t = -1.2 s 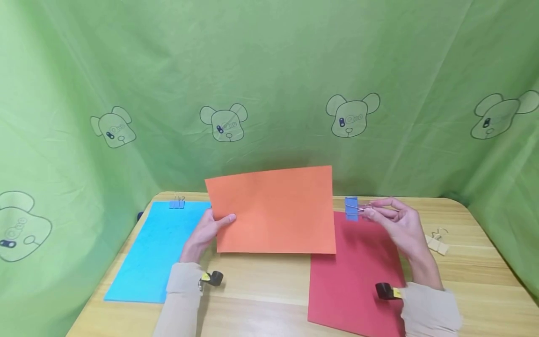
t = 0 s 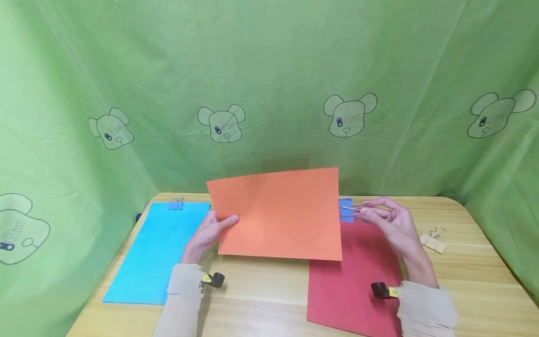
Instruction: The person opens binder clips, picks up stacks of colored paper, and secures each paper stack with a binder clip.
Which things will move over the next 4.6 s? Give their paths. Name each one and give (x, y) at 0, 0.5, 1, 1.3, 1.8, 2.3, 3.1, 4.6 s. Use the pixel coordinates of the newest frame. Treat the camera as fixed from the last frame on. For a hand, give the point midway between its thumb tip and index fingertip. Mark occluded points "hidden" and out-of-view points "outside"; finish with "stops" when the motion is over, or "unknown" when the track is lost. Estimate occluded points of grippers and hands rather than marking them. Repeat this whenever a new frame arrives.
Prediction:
orange paper stack: (277, 215) (279, 215) (282, 216) (282, 215) (284, 215) (292, 223) (288, 261) (266, 276)
blue binder clip: (346, 210) (343, 211) (341, 211) (341, 211) (342, 212) (345, 209) (328, 221) (290, 221)
left hand: (253, 217) (255, 215) (257, 216) (257, 216) (258, 217) (260, 219) (272, 229) (267, 217)
right hand: (374, 208) (370, 207) (369, 208) (369, 208) (369, 208) (370, 202) (349, 210) (341, 213)

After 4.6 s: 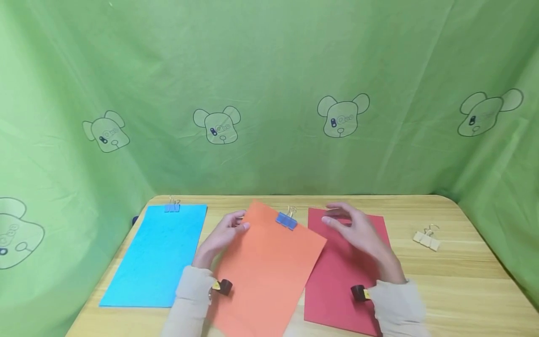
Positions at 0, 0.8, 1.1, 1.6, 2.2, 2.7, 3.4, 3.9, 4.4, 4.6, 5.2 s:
orange paper stack: (263, 276) (245, 255) stops
blue binder clip: (286, 221) (250, 202) (251, 206) stops
red paper stack: (347, 271) (347, 271) (347, 271) (347, 271) (347, 271) (347, 271) (358, 276) (356, 275) (360, 273) (361, 271) (366, 272)
left hand: (264, 218) (235, 212) (233, 213) (233, 213) (269, 221) (319, 225) (342, 217) (340, 221) (335, 226) (335, 226) (339, 219)
right hand: (337, 212) (426, 204) (444, 215) (441, 223) (444, 229) (439, 231) (436, 230) (435, 232) (435, 233) (438, 233) (440, 234)

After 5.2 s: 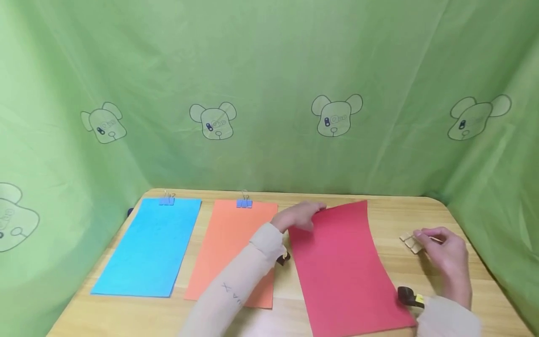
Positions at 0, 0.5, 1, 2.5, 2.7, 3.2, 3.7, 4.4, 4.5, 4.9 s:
red paper stack: (344, 263) (339, 222) (320, 188) (293, 206) (292, 206) (295, 196) (289, 194) (290, 200) (290, 200) (293, 203)
cream binder clip: (412, 243) (423, 242) (421, 240) (404, 238) (401, 234) (405, 242) (403, 237) (403, 218) stops
left hand: (330, 217) (308, 206) (292, 199) (274, 203) (273, 203) (272, 204) stops
right hand: (427, 234) (440, 228) (438, 227) (422, 224) (423, 225) (424, 231) (420, 230) (421, 218) (423, 217) (425, 214)

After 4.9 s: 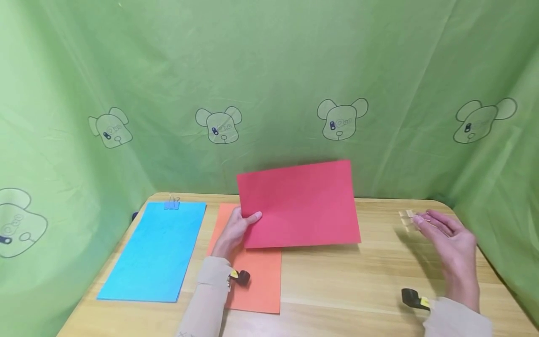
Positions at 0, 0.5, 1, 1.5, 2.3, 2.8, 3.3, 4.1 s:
red paper stack: (299, 206) (302, 210) (303, 211) (303, 212) (304, 210) (307, 212) stops
cream binder clip: (408, 220) (404, 220) (402, 219) (398, 222) (396, 213) (395, 211) (387, 210) (376, 210)
right hand: (432, 216) (429, 215) (427, 215) (423, 219) (425, 213) (423, 211) (415, 210) (404, 210)

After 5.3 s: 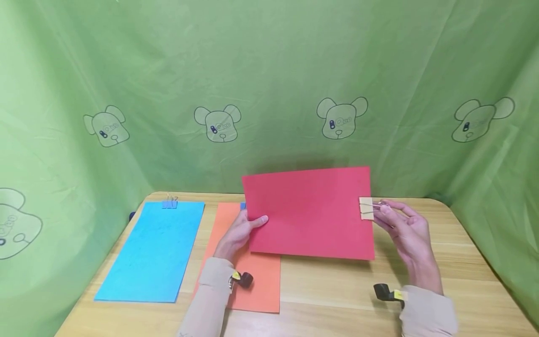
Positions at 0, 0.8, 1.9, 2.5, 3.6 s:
red paper stack: (310, 214) (316, 214) (353, 272) (352, 280) (341, 262)
cream binder clip: (366, 209) (373, 208) (385, 226) (372, 230) (336, 211)
left hand: (282, 213) (287, 219) (320, 256) (333, 254) unknown
right hand: (394, 206) (399, 204) (402, 211) (385, 215) unknown

